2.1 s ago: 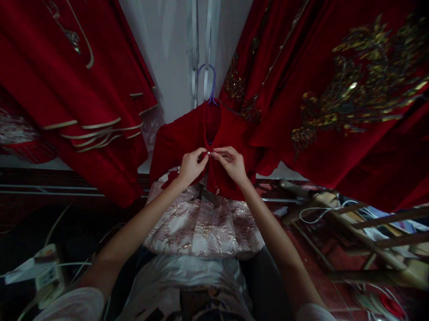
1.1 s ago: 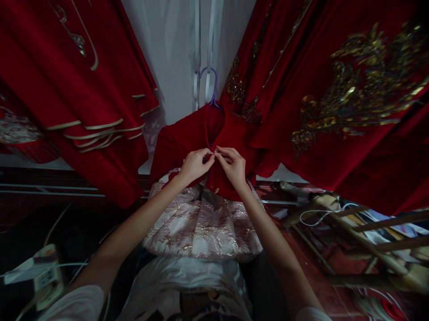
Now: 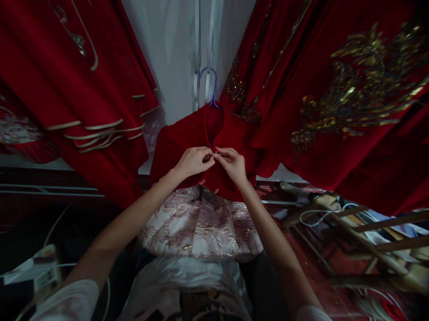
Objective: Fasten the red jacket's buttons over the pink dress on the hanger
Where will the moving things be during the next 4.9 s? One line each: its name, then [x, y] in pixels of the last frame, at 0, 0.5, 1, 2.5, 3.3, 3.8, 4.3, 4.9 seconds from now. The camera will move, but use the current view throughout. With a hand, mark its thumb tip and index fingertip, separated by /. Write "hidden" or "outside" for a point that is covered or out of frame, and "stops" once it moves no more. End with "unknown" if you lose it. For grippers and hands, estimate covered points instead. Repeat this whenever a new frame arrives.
left hand: [212, 158]/[211, 160] [214, 158]/[212, 160] [214, 157]/[210, 156] [212, 157]/[213, 158] [214, 156]/[218, 154] [212, 157]/[215, 154] [188, 163]/[186, 160] [192, 166]/[191, 161]
right hand: [216, 155]/[215, 149] [219, 156]/[217, 148] [217, 154]/[216, 148] [216, 155]/[216, 149] [210, 165]/[222, 142] [237, 167]/[233, 155] [234, 184]/[231, 173] [200, 166]/[200, 163]

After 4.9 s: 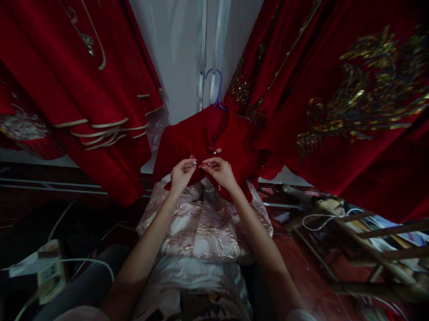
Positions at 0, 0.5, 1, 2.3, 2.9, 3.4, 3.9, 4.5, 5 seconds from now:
left hand: [196, 166]/[195, 161] [194, 165]/[194, 162] [189, 170]/[188, 163] [186, 187]/[186, 182] [186, 185]/[187, 183] [184, 185]/[184, 181] [189, 185]/[187, 184] stops
right hand: [204, 167]/[203, 163] [199, 163]/[197, 160] [204, 169]/[201, 165] [194, 183]/[196, 183] [194, 183]/[193, 184] [204, 172]/[207, 172] stops

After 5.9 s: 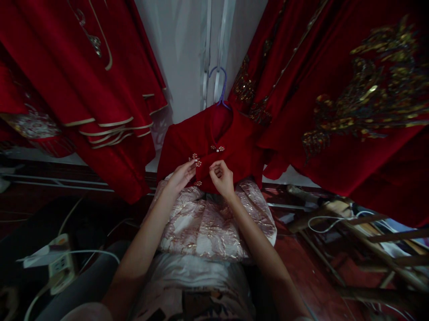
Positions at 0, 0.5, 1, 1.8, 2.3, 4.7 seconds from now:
red jacket with ornate buttons: [210, 150] [211, 150] [213, 151] [221, 150] [223, 150] [219, 128]
left hand: [195, 161]/[196, 160] [196, 163]/[196, 161] [193, 154]/[203, 161] [222, 152]/[225, 142] [223, 153]/[223, 151] [196, 138]/[182, 131]
right hand: [212, 170]/[212, 168] [211, 170]/[211, 169] [212, 170]/[211, 168] [220, 166]/[220, 165] [219, 167]/[219, 165] [239, 130]/[251, 131]

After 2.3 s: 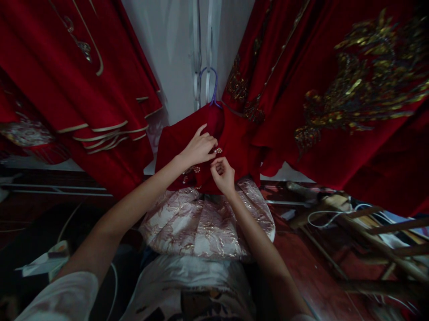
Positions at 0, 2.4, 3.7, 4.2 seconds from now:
red jacket with ornate buttons: [212, 150] [207, 128] [164, 169] [164, 169]
pink brocade dress: [208, 221] [208, 221] [208, 203] [208, 205]
left hand: [217, 152]/[217, 151] [190, 139]/[177, 132] [172, 128]/[173, 128] [158, 149]/[162, 148]
right hand: [214, 166]/[214, 165] [233, 129]/[245, 130] [263, 126]/[261, 127] [270, 141]/[269, 135]

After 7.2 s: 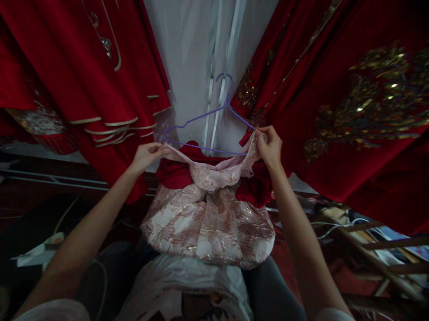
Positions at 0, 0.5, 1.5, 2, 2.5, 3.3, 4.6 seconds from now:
red jacket with ornate buttons: [174, 173] [174, 173] [175, 173] [174, 160] [208, 151] [207, 146] [211, 145]
pink brocade dress: [210, 210] [211, 209] [214, 206] [219, 208] [220, 207] [217, 217] [217, 217]
left hand: [170, 152]/[168, 150] [163, 139]/[164, 138] [184, 154]/[180, 148] [174, 121]/[174, 122] [216, 131]/[213, 131] [204, 134]/[201, 133] [206, 138]/[202, 137]
right hand: [259, 132]/[257, 132] [260, 132]/[258, 132] [259, 134]/[257, 132] [261, 134]/[258, 132] [260, 133]/[260, 132] [238, 126]/[243, 132] [222, 148]/[227, 148]

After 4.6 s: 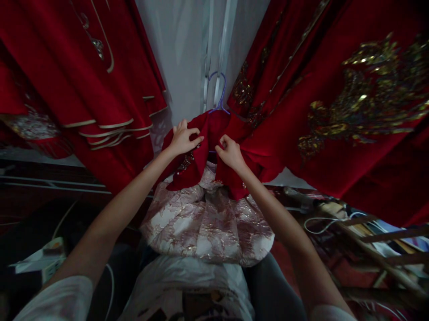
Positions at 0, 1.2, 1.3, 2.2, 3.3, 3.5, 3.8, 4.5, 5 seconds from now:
left hand: [203, 138]/[199, 136] [218, 150]/[217, 146] [217, 153]/[215, 146] [212, 156]/[209, 149] [220, 158]/[217, 152] [220, 157]/[217, 153] [218, 157]/[217, 152] [216, 156]/[213, 150] [212, 160]/[218, 168]
right hand: [219, 147]/[223, 147] [224, 151]/[231, 152] [225, 151]/[232, 153] [223, 155]/[224, 150] [224, 154]/[223, 150] [223, 153]/[222, 150] [223, 153]/[222, 150] [221, 159]/[227, 149] [234, 171]/[235, 164]

